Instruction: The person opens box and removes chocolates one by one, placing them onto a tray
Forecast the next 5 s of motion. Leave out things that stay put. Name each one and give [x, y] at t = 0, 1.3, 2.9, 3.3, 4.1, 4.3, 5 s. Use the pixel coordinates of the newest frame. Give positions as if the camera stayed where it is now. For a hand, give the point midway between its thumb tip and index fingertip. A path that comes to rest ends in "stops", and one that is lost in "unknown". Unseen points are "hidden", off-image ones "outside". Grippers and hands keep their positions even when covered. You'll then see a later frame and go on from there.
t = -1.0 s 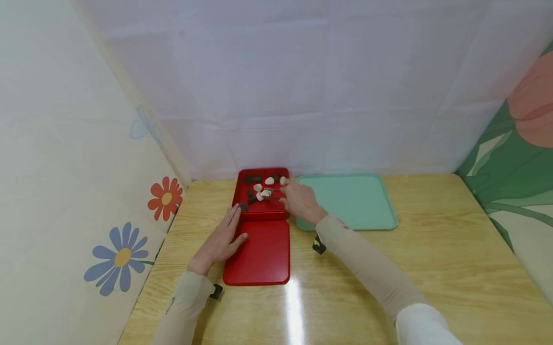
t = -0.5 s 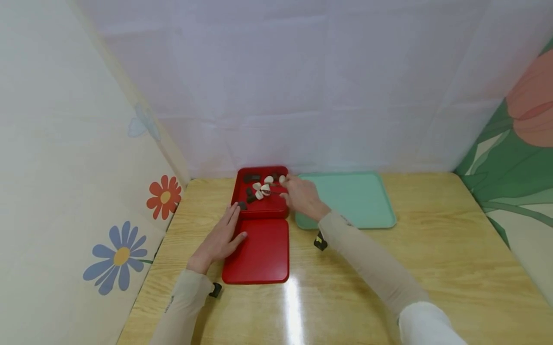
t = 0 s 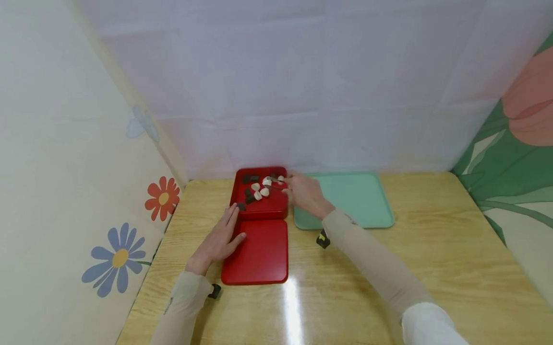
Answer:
metal tongs with mint-green grips: [281, 183] [301, 179] [314, 183] [314, 184] [314, 184] [312, 183] [303, 180]
white heart-shaped chocolate: [268, 183] [287, 175] [301, 181] stops
right hand: [274, 187] [293, 181] [306, 185] [307, 187] [307, 187] [306, 186] [296, 183]

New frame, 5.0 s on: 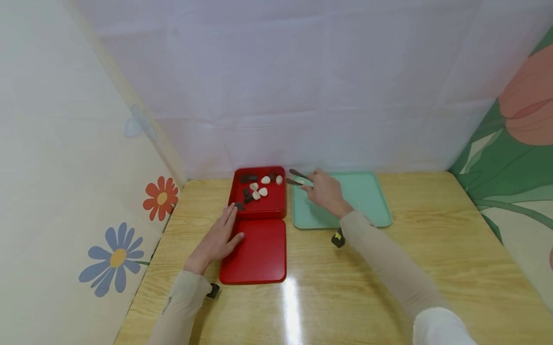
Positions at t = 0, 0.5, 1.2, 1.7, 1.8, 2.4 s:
metal tongs with mint-green grips: [302, 179] [293, 180] [282, 183] [276, 188] [276, 188] hidden
right hand: [294, 183] [286, 183] [275, 186] [270, 191] [269, 191] unknown

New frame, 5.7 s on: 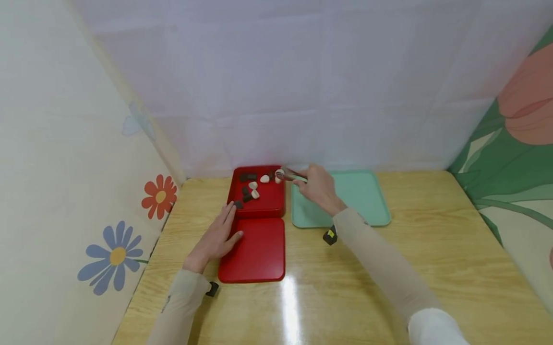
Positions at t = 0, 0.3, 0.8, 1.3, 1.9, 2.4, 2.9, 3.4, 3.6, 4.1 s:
metal tongs with mint-green grips: [294, 176] [300, 176] [314, 176] [320, 178] [323, 182] [323, 183] [321, 184] [321, 181] [318, 179] [308, 179]
white heart-shaped chocolate: [279, 172] [286, 172] [300, 172] [308, 175] [311, 179] stops
right hand: [284, 179] [292, 178] [305, 178] [313, 181] [316, 185] [316, 186] [315, 186] [314, 184] [312, 183] [302, 182]

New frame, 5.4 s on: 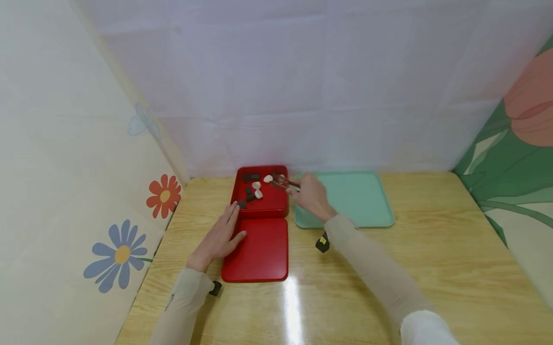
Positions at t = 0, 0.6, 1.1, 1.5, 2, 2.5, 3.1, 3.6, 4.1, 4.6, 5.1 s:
metal tongs with mint-green grips: [287, 182] [275, 187] [271, 191] [269, 192] [268, 194] [269, 193] [271, 191] [277, 185] [291, 180] [305, 178] [319, 177]
white heart-shaped chocolate: [258, 195] [258, 195] [258, 195] [258, 195] [259, 192] [259, 190] [261, 187] [265, 181] [276, 176] [290, 172] [303, 171]
right hand: [279, 187] [269, 191] [265, 193] [264, 192] [263, 197] [263, 195] [266, 192] [272, 187] [283, 183] [297, 180] [311, 180]

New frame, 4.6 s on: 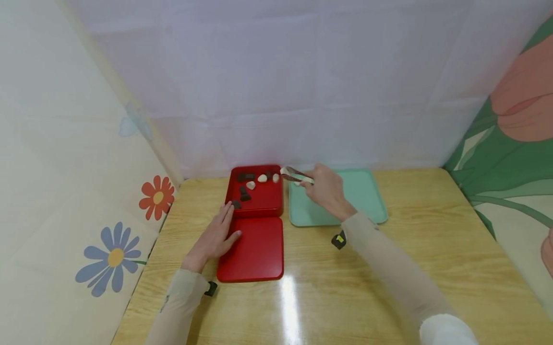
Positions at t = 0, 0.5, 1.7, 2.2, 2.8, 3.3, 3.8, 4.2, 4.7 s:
metal tongs with mint-green grips: [299, 176] [312, 176] [332, 178] [329, 182] [327, 180] [317, 176] [303, 176] [289, 179] [274, 183]
white heart-shaped chocolate: [284, 171] [297, 170] [319, 175] [320, 179] stops
right hand: [291, 179] [305, 179] [326, 182] [325, 186] [321, 184] [310, 180] [296, 180] [282, 182] [269, 186]

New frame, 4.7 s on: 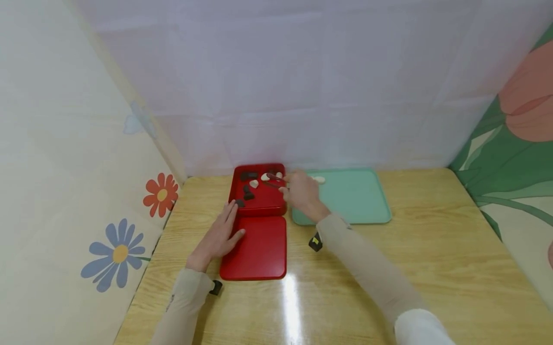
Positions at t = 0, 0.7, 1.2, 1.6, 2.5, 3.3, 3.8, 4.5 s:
metal tongs with mint-green grips: [277, 182] [269, 189] [262, 191] [259, 192] [259, 193] [267, 190] [282, 187] [302, 186]
dark rectangular chocolate: [249, 196] [249, 196] [249, 196] [249, 196] [249, 195] [254, 189] [266, 185] [285, 181]
right hand: [272, 185] [263, 191] [255, 192] [255, 195] [254, 194] [265, 192] [278, 191] [296, 190]

